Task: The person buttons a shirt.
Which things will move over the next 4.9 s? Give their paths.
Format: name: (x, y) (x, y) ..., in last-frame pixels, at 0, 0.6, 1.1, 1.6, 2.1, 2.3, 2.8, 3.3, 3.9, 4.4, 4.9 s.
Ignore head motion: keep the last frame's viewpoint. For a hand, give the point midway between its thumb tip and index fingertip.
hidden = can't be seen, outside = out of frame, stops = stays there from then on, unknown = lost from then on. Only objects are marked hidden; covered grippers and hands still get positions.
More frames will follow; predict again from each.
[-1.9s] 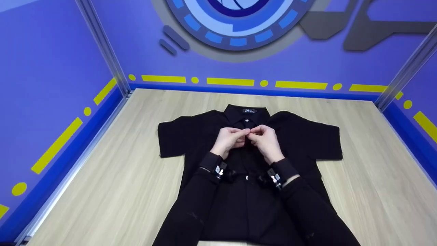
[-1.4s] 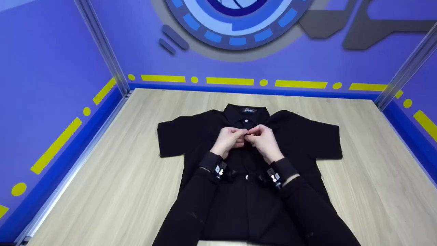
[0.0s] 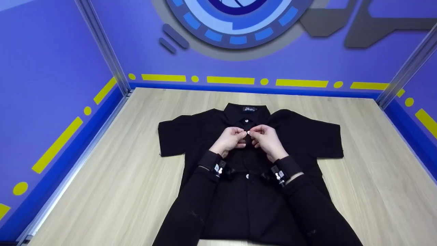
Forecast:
left hand: (249, 136) (249, 137) (247, 133) (247, 134) (248, 133) (250, 136) (250, 156) (251, 155) (253, 148) stops
right hand: (252, 135) (253, 136) (252, 134) (252, 139) (253, 156) (256, 156) (257, 155) (257, 152) (258, 144) (257, 146) (255, 147)

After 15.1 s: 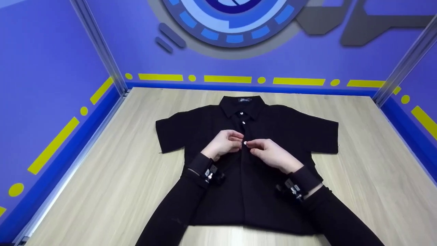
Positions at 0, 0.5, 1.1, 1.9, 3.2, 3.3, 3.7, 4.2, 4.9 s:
black short-sleeved button-up shirt: (246, 161) (247, 152) stops
left hand: (246, 143) (246, 137) (242, 141) (250, 156) (250, 163) stops
right hand: (251, 149) (252, 145) (257, 142) (253, 157) stops

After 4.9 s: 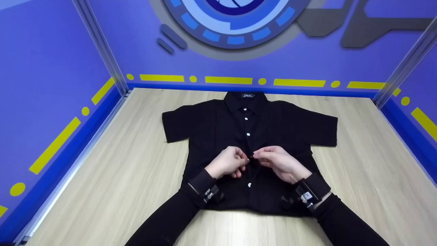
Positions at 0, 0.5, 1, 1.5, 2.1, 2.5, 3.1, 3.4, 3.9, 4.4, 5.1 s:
left hand: (250, 163) (249, 151) (250, 153) (252, 153) (251, 154) (251, 154) (251, 155) (252, 156) (251, 155) (250, 155) (252, 159)

